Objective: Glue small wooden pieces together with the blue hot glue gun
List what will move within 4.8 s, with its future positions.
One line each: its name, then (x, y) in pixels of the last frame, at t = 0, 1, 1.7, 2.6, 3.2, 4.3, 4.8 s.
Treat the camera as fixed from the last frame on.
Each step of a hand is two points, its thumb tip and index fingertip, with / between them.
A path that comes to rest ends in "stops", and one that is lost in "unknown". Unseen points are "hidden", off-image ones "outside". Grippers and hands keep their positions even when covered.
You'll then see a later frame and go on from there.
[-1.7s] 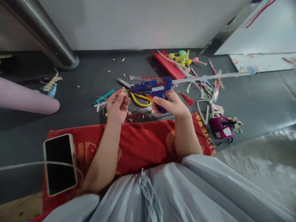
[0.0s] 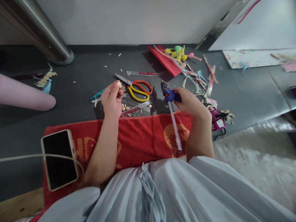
blue hot glue gun: (170, 94) (172, 100) stops
small cluster of wooden pieces: (119, 84) (122, 84) (122, 85) (131, 90) (130, 89) (125, 85) (126, 86)
left hand: (118, 82)/(118, 82) (120, 81)/(121, 83) (121, 82)/(120, 83) (131, 93)/(130, 87) (131, 92)/(129, 87) (123, 86)/(122, 83) (126, 87)/(125, 84)
right hand: (176, 102)/(170, 93) (142, 111)/(143, 112) (138, 108)/(139, 109) (131, 91)/(135, 93) (133, 90)/(134, 92) (134, 113)/(132, 115) (133, 117)/(131, 116)

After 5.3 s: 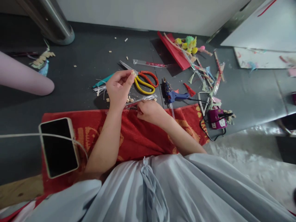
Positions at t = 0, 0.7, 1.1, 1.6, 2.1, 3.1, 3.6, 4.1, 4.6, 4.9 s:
small cluster of wooden pieces: (134, 73) (139, 77) (144, 83) (145, 84) (145, 83) (139, 77) (139, 78) (141, 80) (142, 76) (140, 77)
tiny wooden piece: hidden (149, 92) (147, 85) hidden hidden hidden hidden hidden hidden hidden
left hand: (134, 75)/(132, 73) (140, 81)/(137, 77) (144, 88)/(144, 81) (145, 88)/(145, 81) (145, 86)/(145, 80) (139, 79)/(137, 75) (139, 80)/(136, 76) (143, 82)/(140, 79) (142, 82)/(140, 74) (142, 82)/(139, 74)
right hand: (140, 112)/(139, 110) (148, 94)/(148, 95) (147, 85)/(147, 86) (147, 85)/(146, 86) (146, 85)/(145, 86) (139, 76)/(140, 80) (139, 77)/(140, 82) (140, 79)/(143, 83) (142, 76)/(143, 79) (142, 77)/(141, 78)

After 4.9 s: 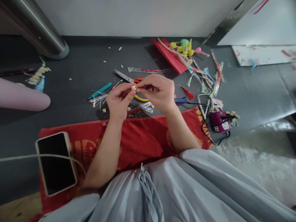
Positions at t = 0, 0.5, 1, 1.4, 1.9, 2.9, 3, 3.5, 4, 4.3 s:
left hand: (136, 93)/(133, 85) (135, 93)/(128, 81) (136, 93)/(134, 85) (136, 93)/(132, 84) (136, 93)/(132, 87) (135, 93)/(131, 89) (135, 94)/(131, 90) (135, 92)/(133, 90) (139, 92)/(137, 89) (138, 93)/(139, 89)

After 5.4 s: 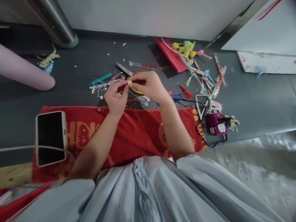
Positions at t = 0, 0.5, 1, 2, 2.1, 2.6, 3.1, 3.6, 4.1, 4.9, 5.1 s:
right hand: (128, 84)/(127, 84) (129, 84)/(125, 82) (133, 84)/(126, 81) (131, 82)/(126, 80) (131, 82)/(126, 80) (131, 82)/(128, 81) (132, 82)/(129, 81) (132, 81)/(129, 80) (133, 81)/(130, 79) (131, 82)/(128, 81) (131, 82)/(129, 82)

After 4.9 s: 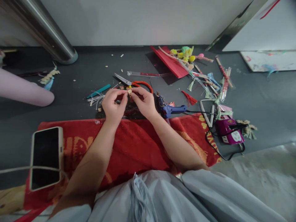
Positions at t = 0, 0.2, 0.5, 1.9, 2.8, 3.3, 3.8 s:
right hand: (129, 93)/(126, 92) (129, 93)/(127, 92) (129, 94)/(127, 93) (128, 95)/(128, 90) (128, 94)/(129, 90) (131, 94)/(128, 93) (131, 92)/(132, 95)

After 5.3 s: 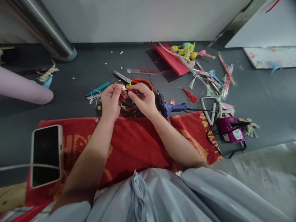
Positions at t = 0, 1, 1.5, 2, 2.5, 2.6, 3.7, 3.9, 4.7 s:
small cluster of wooden pieces: (123, 88) (102, 84) (110, 84) (127, 90) stops
left hand: (119, 84)/(123, 88) (92, 80)/(99, 84) (106, 82)/(106, 81) (129, 93)/(125, 83) (128, 95)/(122, 81) (128, 95)/(124, 82) (128, 94)/(129, 92) (128, 94)/(129, 92) (128, 92)/(128, 91)
right hand: (127, 92)/(126, 91) (132, 89)/(133, 91) (131, 90)/(129, 92) (130, 90)/(128, 87) (127, 93)/(127, 88) (127, 92)/(128, 89) (128, 92)/(125, 90) (128, 92)/(125, 90) (128, 92)/(127, 89)

